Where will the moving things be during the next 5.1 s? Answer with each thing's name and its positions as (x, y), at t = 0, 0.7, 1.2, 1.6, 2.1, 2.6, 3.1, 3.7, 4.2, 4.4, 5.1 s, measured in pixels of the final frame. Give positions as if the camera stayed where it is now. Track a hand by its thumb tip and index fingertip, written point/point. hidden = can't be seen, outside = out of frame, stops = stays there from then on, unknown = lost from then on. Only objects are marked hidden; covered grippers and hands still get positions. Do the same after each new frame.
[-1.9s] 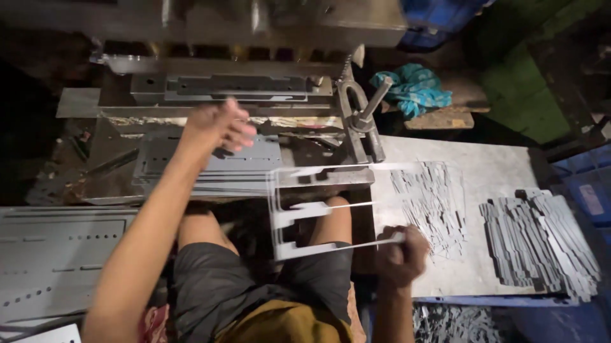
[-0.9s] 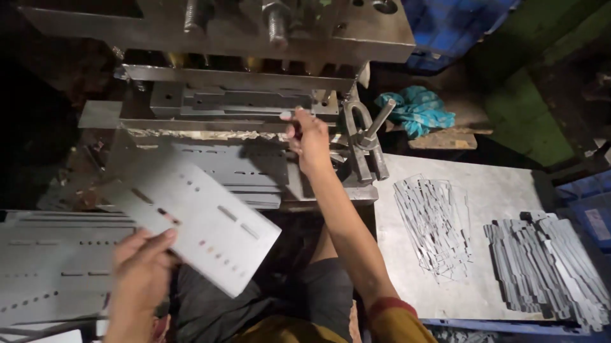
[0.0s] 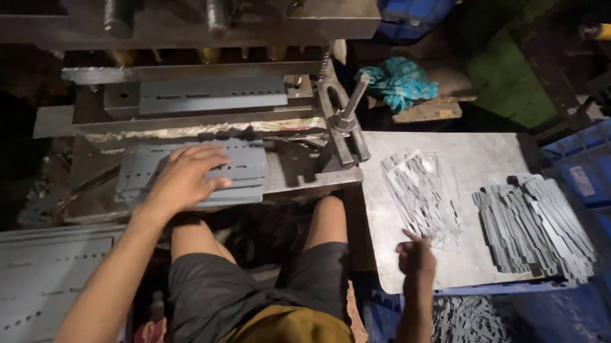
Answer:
grey punched metal sheet: (213, 95) (213, 95) (220, 178) (263, 234) (209, 213) (198, 96) (202, 104) (213, 108) (334, 230) (412, 187) hidden
grey punched metal sheet: (196, 168) (114, 219) (187, 107) (207, 96) (207, 96) (238, 229) (269, 243) (165, 143) (200, 95) stops
grey punched metal sheet: hidden (163, 163) (163, 163) (163, 163) (163, 163) (163, 163) (163, 163) (163, 163) (163, 163) (172, 161) (132, 211)
left hand: (231, 183)/(229, 160) (109, 252)/(115, 249) (180, 136)/(185, 132) (249, 138)/(267, 150) (183, 221)/(195, 196) (194, 102)/(212, 113) (242, 205)/(269, 204) (150, 161)/(150, 142) (202, 121)/(213, 125) (212, 178)/(217, 156) (124, 234)/(124, 222)
right hand: (428, 235)/(404, 231) (262, 155)/(252, 148) (290, 178)/(289, 180) (328, 211)/(316, 211) (253, 115)/(239, 120) (296, 212)/(287, 219) (313, 205)/(301, 208) (281, 128)/(273, 133) (403, 242)/(399, 243) (462, 247)/(443, 240) (251, 105)/(235, 106)

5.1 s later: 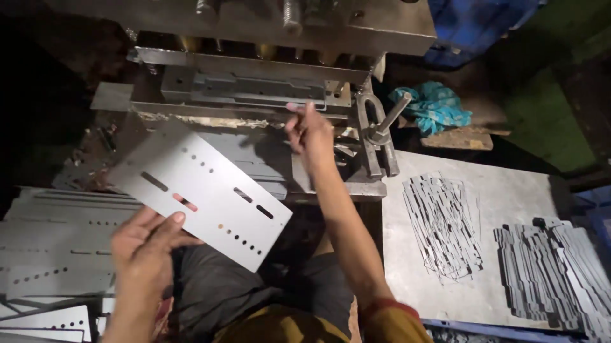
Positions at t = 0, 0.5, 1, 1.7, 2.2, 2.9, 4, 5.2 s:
grey punched metal sheet: (258, 93) (318, 212) (442, 223) hidden hidden hidden hidden hidden
grey punched metal sheet: (199, 192) (256, 88) (263, 93) (263, 93) (272, 188) (314, 252) (262, 95) (358, 193)
grey punched metal sheet: (243, 157) (243, 157) (238, 153) (176, 135) (249, 102) (262, 85) (286, 216) (261, 97)
left hand: (176, 211)/(178, 199) (246, 91)/(255, 103) (258, 178)/(265, 154) (173, 166)/(173, 157) (229, 125)/(236, 121) (289, 217)/(312, 207) (250, 95)/(263, 110) (238, 96)/(252, 101)
right hand: (307, 110)/(291, 109) (390, 233)/(367, 240) (441, 269)/(428, 258) (312, 182)/(306, 171) (339, 196)/(331, 223) (347, 200)/(333, 206) (348, 221)/(335, 226) (415, 227)/(401, 238)

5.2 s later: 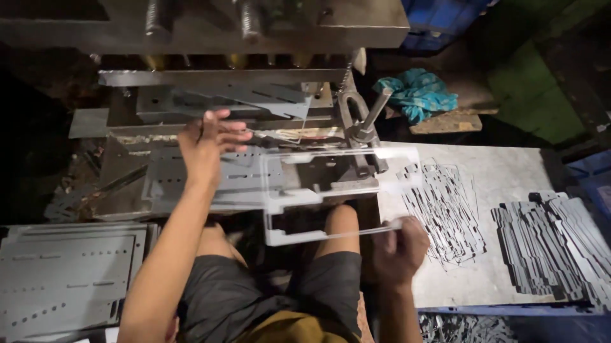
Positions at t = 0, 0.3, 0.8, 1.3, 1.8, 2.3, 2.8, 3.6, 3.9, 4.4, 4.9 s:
grey punched metal sheet: (342, 193) (419, 213) (444, 221) (442, 209) hidden hidden hidden hidden hidden hidden hidden
grey punched metal sheet: (234, 110) (223, 138) (238, 105) (236, 107) (236, 107) (273, 181) (440, 207) hidden hidden hidden hidden
grey punched metal sheet: (218, 171) (218, 171) (218, 171) (217, 168) (138, 177) (225, 101) (232, 99) (232, 99) (234, 98) (268, 225) (295, 242)
grey punched metal sheet: hidden hidden hidden hidden (235, 153) (235, 153) (213, 166) (181, 156) (196, 213) (225, 95) (224, 103)
left hand: (210, 111)/(226, 114) (204, 159)/(221, 155) (224, 103)/(237, 117) (244, 192)/(244, 163) (134, 215)/(145, 212) (204, 122)/(218, 122) (235, 187)/(238, 159) (168, 180)/(172, 167) (179, 232)/(185, 229) (231, 106)/(245, 119) (261, 225)/(284, 213)
right hand: (401, 220)/(389, 233) (469, 258)/(450, 261) (500, 271)/(476, 275) (423, 257)/(411, 251) (299, 180)/(293, 175) (332, 196)/(321, 208) (455, 251)/(437, 240) (297, 195)/(290, 185) (285, 105)/(263, 108) (330, 220)/(316, 231) (319, 180)/(309, 189)

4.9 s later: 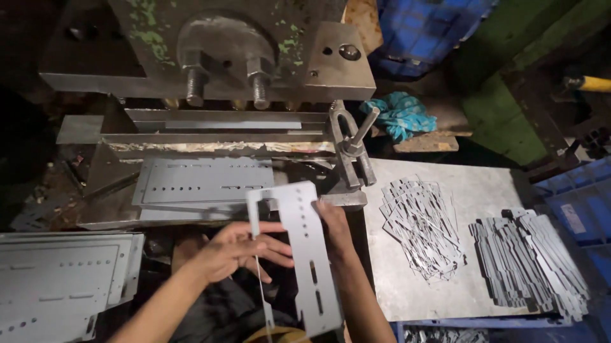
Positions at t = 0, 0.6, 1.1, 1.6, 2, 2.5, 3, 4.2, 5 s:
grey punched metal sheet: (294, 262) (226, 124) (238, 121) (238, 125) (338, 209) (381, 218) (431, 234) hidden hidden
grey punched metal sheet: (233, 124) (248, 195) (281, 248) (205, 200) (229, 124) (239, 119) (242, 120) (324, 208) (418, 230)
grey punched metal sheet: (207, 181) (207, 181) (207, 181) (207, 181) (207, 181) (207, 181) (222, 184) (230, 114) (233, 122)
grey punched metal sheet: hidden hidden hidden hidden hidden hidden hidden (200, 183) (188, 162)
left hand: (263, 244)/(284, 233) (205, 143)/(215, 132) (266, 209)/(291, 217) (179, 213)/(187, 189) (212, 132)/(229, 136) (234, 120)/(245, 132) (238, 207)/(241, 180) (225, 122)/(237, 135) (171, 180)/(186, 161)
right hand: (318, 201)/(307, 209) (312, 191)/(299, 203) (329, 223)/(318, 228) (289, 128)/(280, 141) (382, 245)/(381, 245) (430, 263)/(413, 271) (464, 284)/(446, 273) (368, 244)/(371, 245) (300, 216)/(296, 207)

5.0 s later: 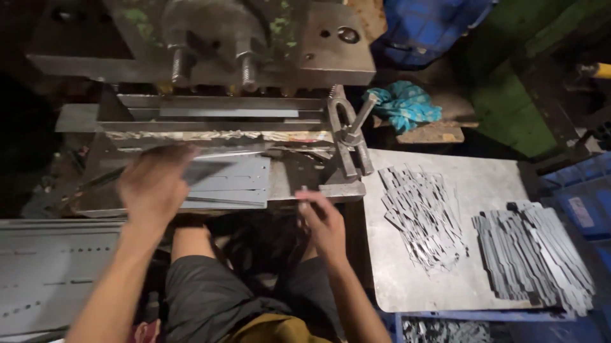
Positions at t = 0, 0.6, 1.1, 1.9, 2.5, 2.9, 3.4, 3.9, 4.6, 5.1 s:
grey punched metal sheet: (229, 112) (260, 200) (287, 239) (182, 146) (237, 111) (237, 111) (292, 208) (323, 220) (318, 226) (313, 227)
grey punched metal sheet: (186, 154) (222, 116) (239, 101) (231, 137) (281, 243) (235, 222) (225, 110) (234, 106) (230, 112) (229, 110)
left hand: (171, 173)/(184, 153) (213, 131)/(225, 137) (275, 196)/(299, 202) (181, 170)/(175, 149) (267, 201)/(290, 207) (202, 228)/(211, 203) (213, 133)/(222, 128) (205, 109)/(226, 122) (194, 115)/(218, 131) (184, 111)/(202, 126)
right hand: (302, 205)/(297, 196) (324, 207)/(319, 234) (343, 211)/(332, 222) (295, 137)/(289, 157) (331, 206)/(321, 219) (268, 132)/(257, 130) (354, 227)/(335, 236) (380, 241)/(363, 248) (373, 242)/(356, 249) (370, 240)/(354, 249)

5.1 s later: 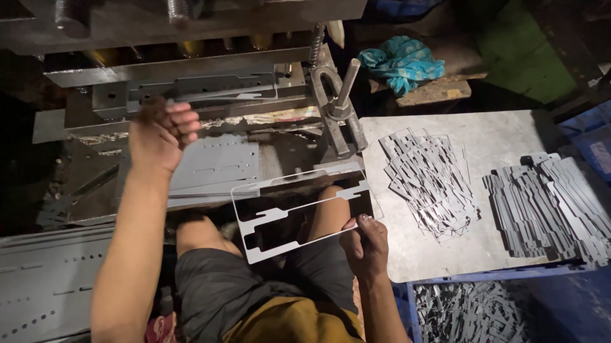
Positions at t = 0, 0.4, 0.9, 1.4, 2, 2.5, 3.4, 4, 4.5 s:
grey punched metal sheet: (305, 210) (302, 214) (298, 220) (291, 226) (423, 185) (423, 185) hidden hidden hidden
grey punched metal sheet: (202, 93) (204, 94) (199, 94) (198, 98) (424, 185) stops
grey punched metal sheet: (193, 167) (193, 167) (193, 167) (193, 167) (196, 166) (114, 201) (204, 91) stops
left hand: (154, 99)/(176, 113) (158, 98)/(186, 110) (170, 103)/(186, 110) (175, 104)/(193, 112) (198, 180)/(201, 143) (123, 229)/(134, 197) (222, 133)/(231, 124) (228, 204)/(219, 154) (214, 218)/(222, 149)
right hand: (366, 217)/(350, 227) (364, 221)/(349, 231) (361, 228)/(345, 237) (357, 229)/(341, 241) (411, 240)/(401, 234) (295, 203)/(287, 197) (481, 238)/(455, 233) (355, 218)/(341, 221) (324, 218)/(311, 222)

